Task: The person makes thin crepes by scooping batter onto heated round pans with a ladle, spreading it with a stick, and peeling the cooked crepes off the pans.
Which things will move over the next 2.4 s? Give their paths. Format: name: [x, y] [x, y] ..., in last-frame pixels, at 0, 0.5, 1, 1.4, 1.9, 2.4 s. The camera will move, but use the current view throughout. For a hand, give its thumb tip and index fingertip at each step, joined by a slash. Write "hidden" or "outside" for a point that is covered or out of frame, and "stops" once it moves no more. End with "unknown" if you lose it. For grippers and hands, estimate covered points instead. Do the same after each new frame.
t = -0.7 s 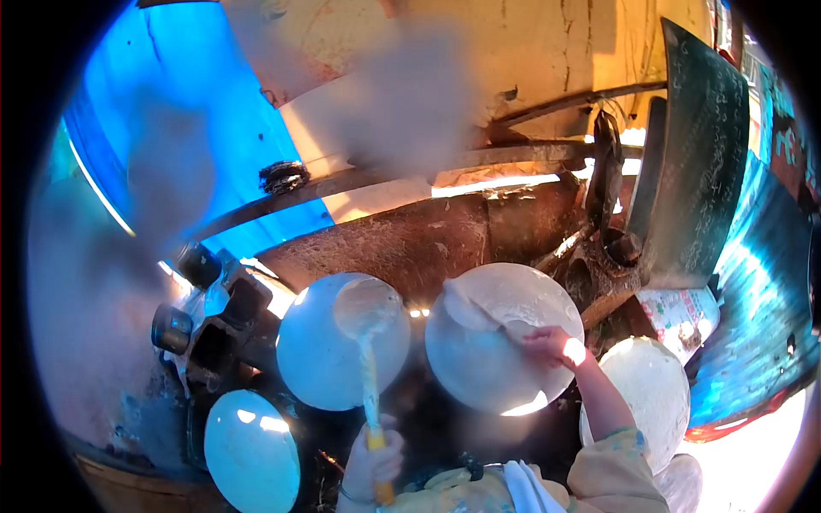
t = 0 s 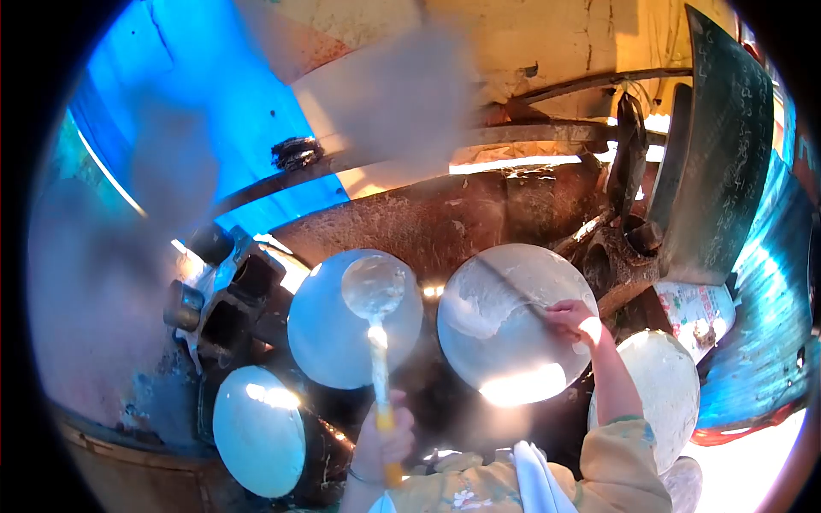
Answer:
metal ladle with yellow handle: [380, 364] [395, 378] [410, 412] [340, 470] [325, 490] [351, 482]
thin wooden spreading stick: [523, 296] [495, 335] [520, 365] [432, 388] [449, 454] [479, 431]
left hand: [400, 428]/[401, 392] [414, 432]/[414, 396] [418, 463]/[427, 431] [357, 509]/[360, 483] outside/[342, 497] [357, 512]/[368, 491]
right hand: [550, 313]/[549, 311] [538, 341]/[534, 337] [564, 385]/[561, 382] [425, 398]/[426, 407] [447, 435]/[443, 436] [483, 458]/[480, 448]

